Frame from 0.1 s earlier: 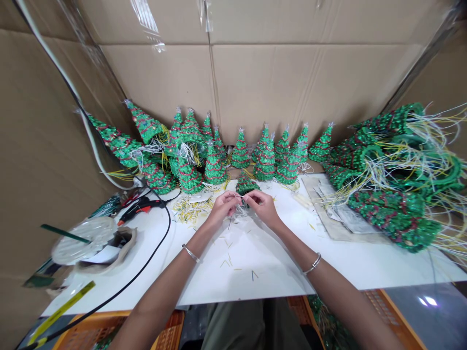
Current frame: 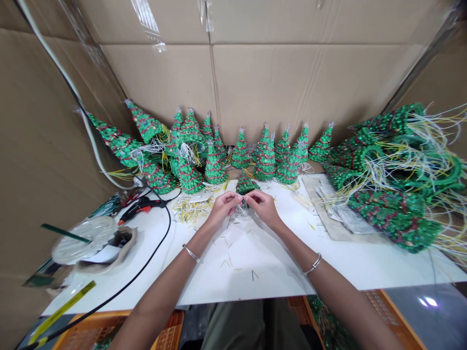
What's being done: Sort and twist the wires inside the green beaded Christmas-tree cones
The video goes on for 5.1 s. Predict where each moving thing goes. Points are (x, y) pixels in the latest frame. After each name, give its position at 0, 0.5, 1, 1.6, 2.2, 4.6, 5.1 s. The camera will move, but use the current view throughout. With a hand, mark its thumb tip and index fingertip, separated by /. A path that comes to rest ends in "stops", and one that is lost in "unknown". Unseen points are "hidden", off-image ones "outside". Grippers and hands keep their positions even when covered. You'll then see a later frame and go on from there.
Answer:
green beaded Christmas-tree cone: (247, 185) (247, 185) (247, 186) (236, 191) (240, 149) hidden (312, 162)
green beaded Christmas-tree cone: (395, 121) (395, 121) (395, 121) (395, 121) (395, 121) (395, 121) (382, 119)
left hand: (242, 198)/(241, 199) (242, 199)/(239, 201) (236, 200)/(238, 202) (224, 184)/(221, 178) (250, 159)/(235, 139) (321, 141)/(317, 131) (251, 191)/(246, 186)
right hand: (245, 197)/(244, 202) (245, 199)/(243, 203) (246, 199)/(243, 196) (247, 210)/(245, 209) unknown

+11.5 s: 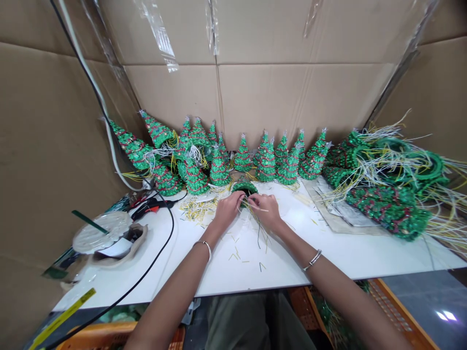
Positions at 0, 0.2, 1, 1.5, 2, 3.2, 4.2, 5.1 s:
left hand: (243, 198)/(245, 196) (244, 199)/(245, 198) (243, 197)/(245, 197) (245, 200)/(248, 196) (244, 198)/(246, 197) (245, 203)/(246, 203) (243, 198)/(241, 196) (235, 192)/(237, 193)

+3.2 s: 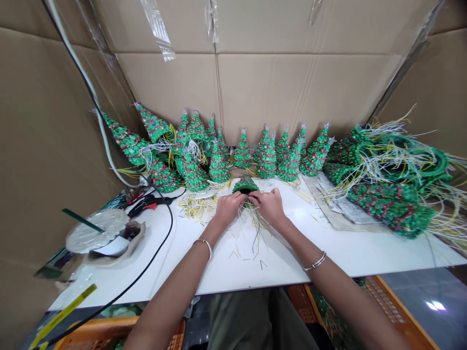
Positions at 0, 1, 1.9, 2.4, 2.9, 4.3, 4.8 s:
left hand: (245, 200)/(246, 200) (243, 195)/(241, 193) (235, 190)/(237, 190) (238, 189)/(236, 194) (239, 190)/(238, 195) (242, 197)/(243, 198) (242, 202)/(246, 200)
right hand: (250, 196)/(249, 197) (244, 199)/(243, 202) (246, 201)/(250, 206) (247, 203)/(239, 199) (244, 201)/(243, 201) stops

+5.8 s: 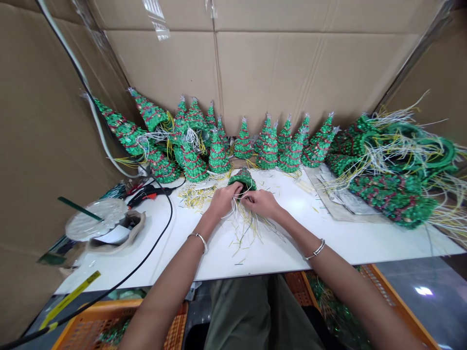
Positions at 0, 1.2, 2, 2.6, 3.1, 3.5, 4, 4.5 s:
right hand: (244, 200)/(242, 202) (240, 200)/(240, 202) (244, 198)/(243, 199) (247, 198)/(243, 200) (253, 198)/(248, 196) (253, 199)/(252, 199) (247, 201)/(249, 206) (245, 199)/(244, 201)

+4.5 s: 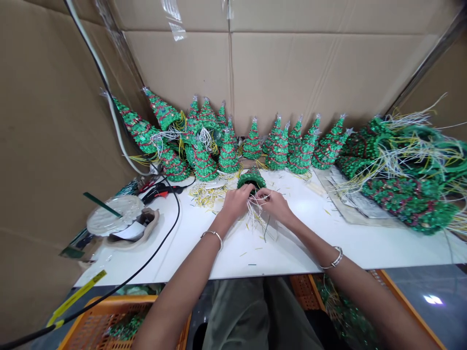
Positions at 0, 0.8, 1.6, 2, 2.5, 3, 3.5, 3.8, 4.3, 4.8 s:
left hand: (254, 197)/(253, 191) (249, 184)/(250, 184) (251, 185)/(251, 188) (251, 184)/(250, 189) (250, 182)/(249, 190) (254, 187)/(252, 189) (250, 192)/(254, 188) (247, 190)/(250, 192) (243, 189)/(249, 189) (249, 191)/(250, 190)
right hand: (256, 198)/(255, 200) (261, 190)/(256, 192) (259, 195)/(255, 198) (259, 193)/(254, 192) (253, 192)/(253, 189) (255, 194)/(255, 192) (258, 195)/(255, 195) (260, 193)/(255, 193) (260, 194)/(254, 194) (259, 196)/(252, 196)

